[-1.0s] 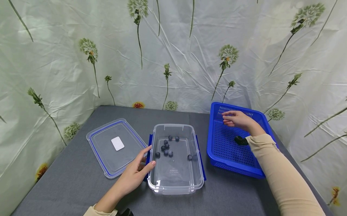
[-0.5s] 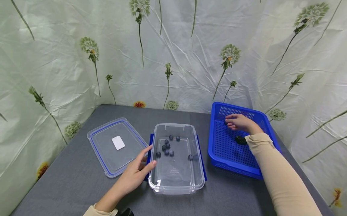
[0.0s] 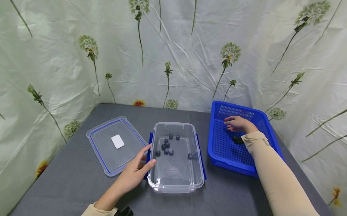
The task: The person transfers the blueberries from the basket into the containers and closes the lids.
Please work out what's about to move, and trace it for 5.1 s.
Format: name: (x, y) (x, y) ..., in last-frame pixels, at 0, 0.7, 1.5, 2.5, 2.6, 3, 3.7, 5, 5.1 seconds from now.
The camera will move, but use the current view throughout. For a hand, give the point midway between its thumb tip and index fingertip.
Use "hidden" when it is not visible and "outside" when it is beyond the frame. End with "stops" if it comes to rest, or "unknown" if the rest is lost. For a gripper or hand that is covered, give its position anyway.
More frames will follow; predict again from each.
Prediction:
blueberry: hidden (224, 125) (224, 124) (225, 121) (225, 121) (224, 120) (219, 123) (193, 144) (189, 147)
right hand: (224, 122) (222, 120) (223, 120) (223, 119) (224, 119) (223, 119) (219, 124) (192, 147) (188, 149)

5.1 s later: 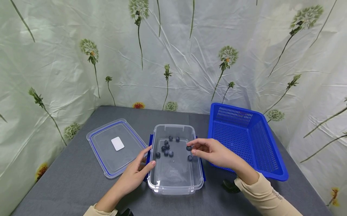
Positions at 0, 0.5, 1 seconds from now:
blueberry: (189, 148) (177, 153) (174, 168)
right hand: (188, 150) (175, 155) (176, 154)

